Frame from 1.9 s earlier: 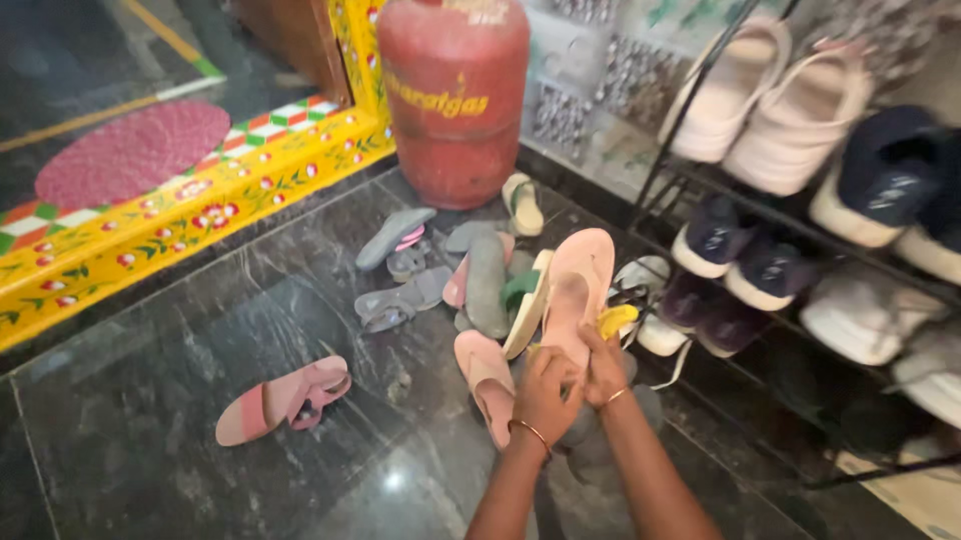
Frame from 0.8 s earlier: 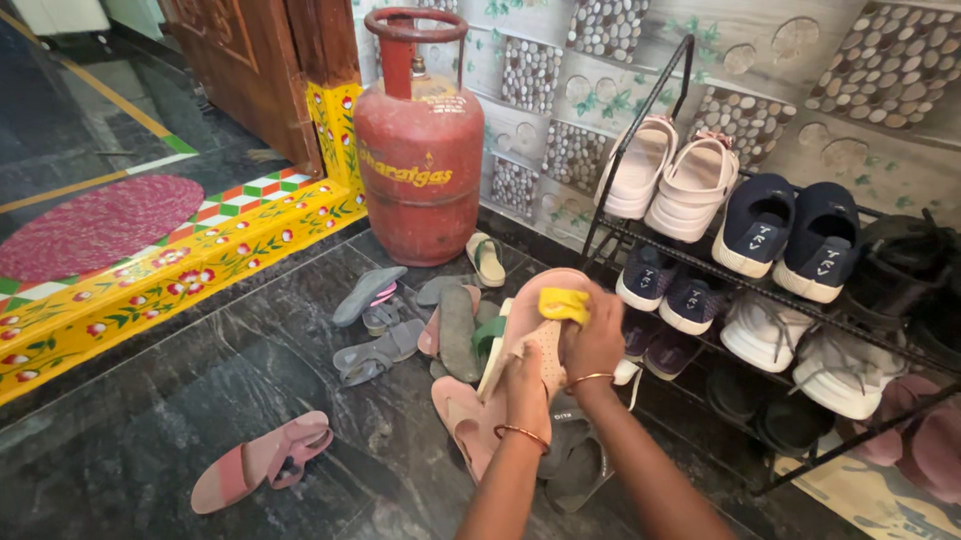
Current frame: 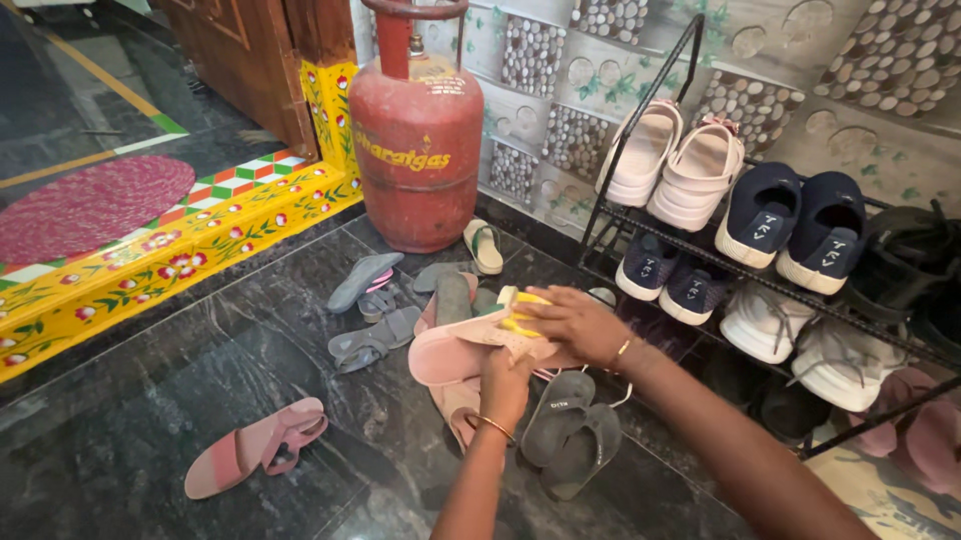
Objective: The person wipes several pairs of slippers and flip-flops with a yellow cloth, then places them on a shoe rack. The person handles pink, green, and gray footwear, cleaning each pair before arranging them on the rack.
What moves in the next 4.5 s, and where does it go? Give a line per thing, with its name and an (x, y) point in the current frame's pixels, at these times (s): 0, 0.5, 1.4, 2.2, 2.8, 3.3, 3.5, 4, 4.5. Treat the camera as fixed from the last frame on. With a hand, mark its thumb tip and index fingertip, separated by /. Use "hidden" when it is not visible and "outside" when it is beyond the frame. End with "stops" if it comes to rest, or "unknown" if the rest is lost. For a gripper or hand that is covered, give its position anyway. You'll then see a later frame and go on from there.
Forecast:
pink flip-flop: (478, 348) (500, 329) (493, 338) (495, 336) (407, 353) (421, 434) (430, 446) (461, 379) (625, 282)
pink flip-flop: (458, 408) (458, 408) (458, 408) (458, 408) (458, 408) (463, 400) (464, 401) (510, 377) (758, 275)
yellow cloth: (524, 314) (620, 315) (593, 293) (479, 326) (519, 410) (535, 433) stops
left hand: (531, 357)/(535, 347) (481, 342)/(486, 338) (474, 352)/(492, 335) (465, 340)/(494, 333) (389, 360)/(409, 343) (432, 438)/(418, 428) (436, 452)/(428, 443) (456, 396)/(458, 380) (604, 309)/(618, 286)
right hand: (542, 358)/(515, 323) (635, 293)/(628, 273) (604, 301)/(602, 296) (494, 365)/(488, 327) (529, 414)/(521, 402) (494, 466)/(510, 451) (488, 471)/(500, 456) (523, 405)/(526, 390) (739, 341)/(752, 304)

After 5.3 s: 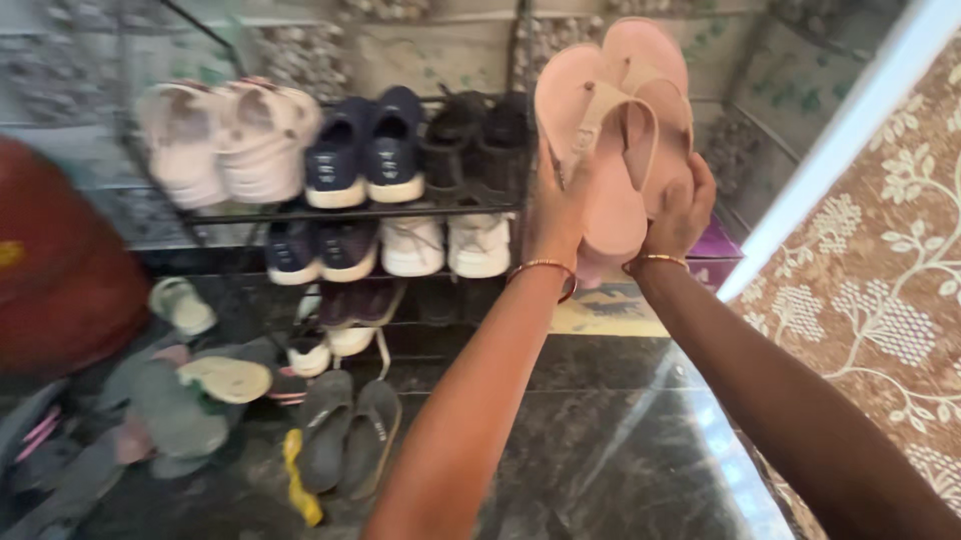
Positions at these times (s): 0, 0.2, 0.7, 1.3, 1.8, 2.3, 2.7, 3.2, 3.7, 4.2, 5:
pink flip-flop: (592, 147) (622, 180) (590, 234) (600, 228) (599, 224) (565, 216) (586, 209) (607, 220) (602, 211) (569, 218) (551, 221)
pink flip-flop: (658, 108) (682, 157) (653, 213) (643, 231) (645, 228) (638, 219) (636, 219) (641, 220) (628, 209) stops
left hand: (589, 165)/(545, 143) (625, 211)/(592, 165) (592, 242)/(580, 225) (594, 231)/(585, 220) (605, 238)/(589, 217) (569, 246)/(558, 230) (581, 235)/(577, 215) (613, 243)/(599, 219) (574, 257)/(569, 242) (540, 250)/(542, 244) (546, 243)/(534, 228)
right hand: (677, 185)/(690, 155) (696, 208)/(706, 186) (670, 254)/(678, 232) (642, 267)/(662, 245) (639, 259)/(646, 242) (608, 256)/(612, 232) (624, 245)/(634, 227) (647, 252)/(653, 232) (598, 252)/(599, 228) (569, 250)/(568, 235) (623, 251)/(641, 233)

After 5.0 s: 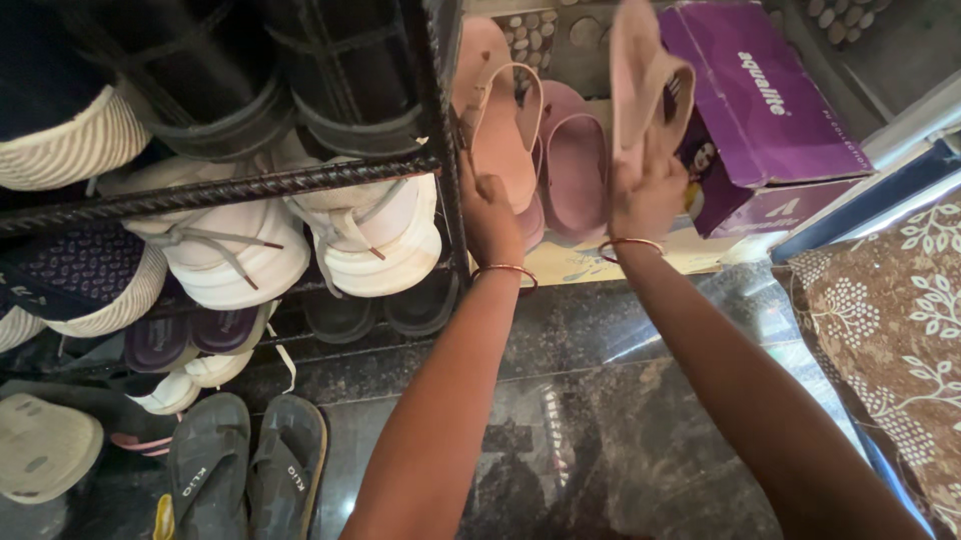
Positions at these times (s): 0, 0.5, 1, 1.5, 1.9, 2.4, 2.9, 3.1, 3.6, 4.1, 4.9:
pink flip-flop: (497, 117) (505, 115) (498, 111) (499, 99) (500, 100) (492, 95) (497, 112) (512, 153) stops
pink flip-flop: (646, 98) (578, 115) (569, 121) (567, 114) (556, 111) (557, 98) (556, 109) (569, 143) stops
yellow cloth: (164, 517) (164, 517) (164, 517) (164, 517) (164, 517) (164, 517) (164, 517) (164, 517) (164, 517) (164, 517) (146, 534)
left hand: (486, 174)/(463, 145) (512, 179)/(486, 150) (523, 185)/(450, 170) (527, 208)/(520, 147) (529, 162)/(516, 156) (528, 182)/(513, 136) (529, 234)/(530, 183) (508, 295)/(519, 230) outside outside (56, 525)/(44, 521)
right hand: (620, 167)/(652, 132) (554, 171)/(581, 136) (544, 186)/(581, 125) (549, 176)/(570, 132) (548, 186)/(553, 153) (544, 191)/(567, 130) (538, 188)/(573, 140) (516, 233)/(539, 180) outside outside (194, 470)/(170, 468)

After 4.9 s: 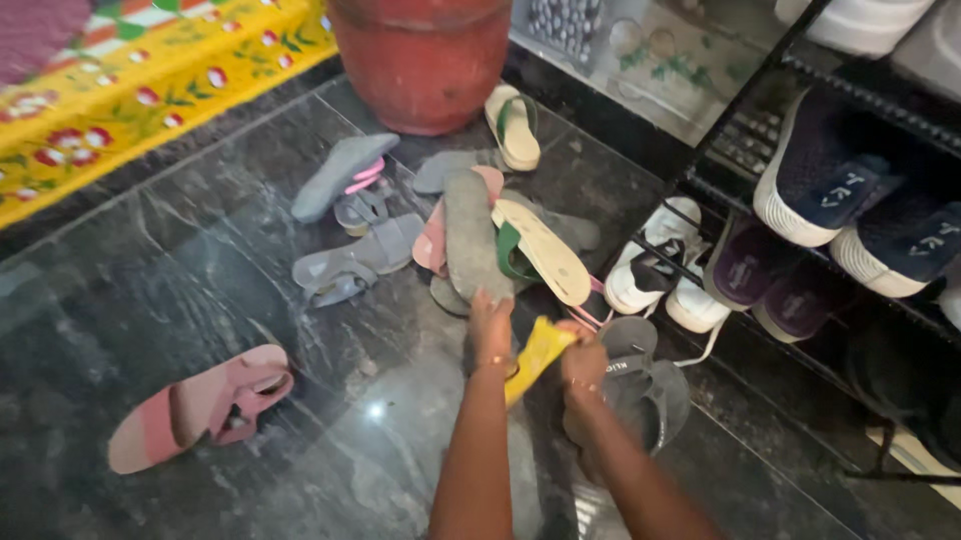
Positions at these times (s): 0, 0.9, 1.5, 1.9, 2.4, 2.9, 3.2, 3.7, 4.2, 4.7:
yellow cloth: (538, 354) (681, 331) (618, 342) (629, 283) (635, 420) (739, 307) (823, 215) (748, 252) (596, 390) (598, 265)
cream flip-flop with green strap: (538, 252) (620, 286) (582, 290) (630, 378) (497, 359) (728, 471) (658, 409) (703, 463) (543, 319) (605, 361)
left hand: (509, 296)/(482, 281) (562, 356)/(554, 275) (555, 383)/(620, 361) (603, 438)/(662, 421) (466, 402)/(535, 377) (654, 476)/(724, 508) (601, 439)/(644, 444) (629, 466)/(664, 473) (512, 391)/(581, 380) (556, 407)/(613, 406)
right hand: (578, 343)/(564, 326) (703, 253)/(667, 243) (625, 429)/(622, 380) (626, 364)/(628, 306) (655, 442)/(648, 397) (767, 255)/(738, 241) (928, 177)/(857, 199) (815, 214)/(794, 226) (554, 498)/(574, 421) (598, 350)/(598, 305)

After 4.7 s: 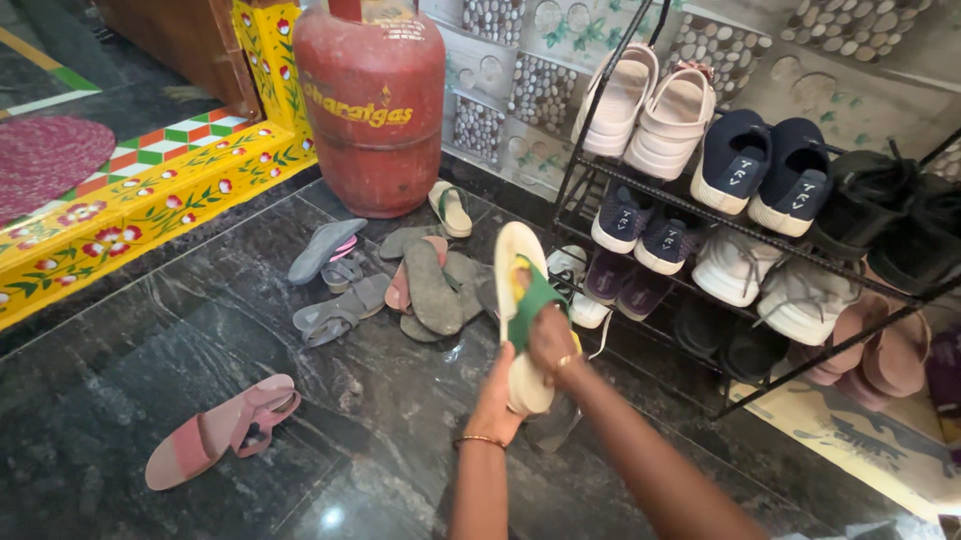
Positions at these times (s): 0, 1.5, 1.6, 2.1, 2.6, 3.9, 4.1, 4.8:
yellow cloth: (521, 273) (560, 235) (571, 240) (551, 350) (512, 381) (482, 268) (481, 269) (494, 338)
cream flip-flop with green strap: (526, 315) (547, 313) (551, 322) (486, 355) (481, 344) (491, 352) stops
cream flip-flop with green strap: (449, 208) (449, 208) (449, 208) (449, 208) (449, 208) (458, 203) (457, 205) (479, 230)
left hand: (504, 344)/(537, 347) (513, 334)/(560, 338) (515, 338)/(564, 349) (463, 376)/(498, 378) (476, 369)/(477, 362) (462, 340)/(443, 323) (459, 338)/(440, 323) (459, 343)/(450, 324)
right hand: (524, 314)/(522, 292) (554, 263)/(555, 231) (573, 245)/(573, 227) (555, 316)/(542, 321) (516, 352)/(517, 342) (475, 231)/(488, 244) (472, 232)/(473, 242) (507, 286)/(495, 294)

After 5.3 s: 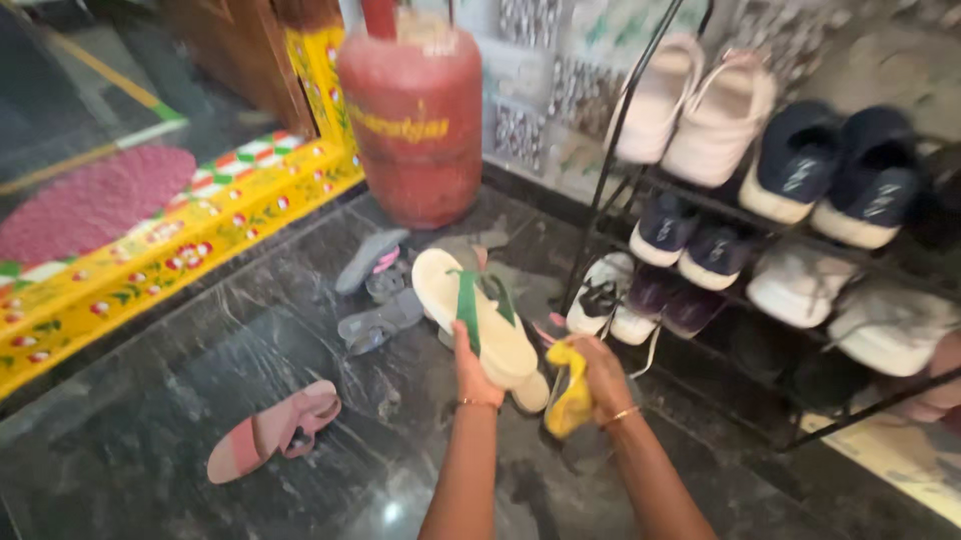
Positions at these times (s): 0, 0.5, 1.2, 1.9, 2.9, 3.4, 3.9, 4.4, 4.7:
yellow cloth: (566, 390) (551, 309) (591, 288) (545, 385) (460, 430) (460, 430) hidden hidden hidden
cream flip-flop with green strap: (529, 390) (529, 390) (529, 390) (529, 390) (510, 320) (589, 229) outside outside outside
cream flip-flop with green strap: (473, 315) (548, 389) (521, 376) (445, 348) (456, 350) (526, 289) outside outside outside
left hand: (455, 324)/(487, 308) (516, 370)/(544, 359) (486, 362)/(529, 350) (420, 368)/(467, 348) (484, 387)/(456, 374) (586, 348)/(515, 314) outside/(921, 278) outside outside
right hand: (574, 341)/(560, 343) (548, 355)/(553, 325) (608, 308)/(598, 284) (533, 366)/(539, 352) (528, 365)/(535, 343) (652, 304)/(658, 276) outside outside outside

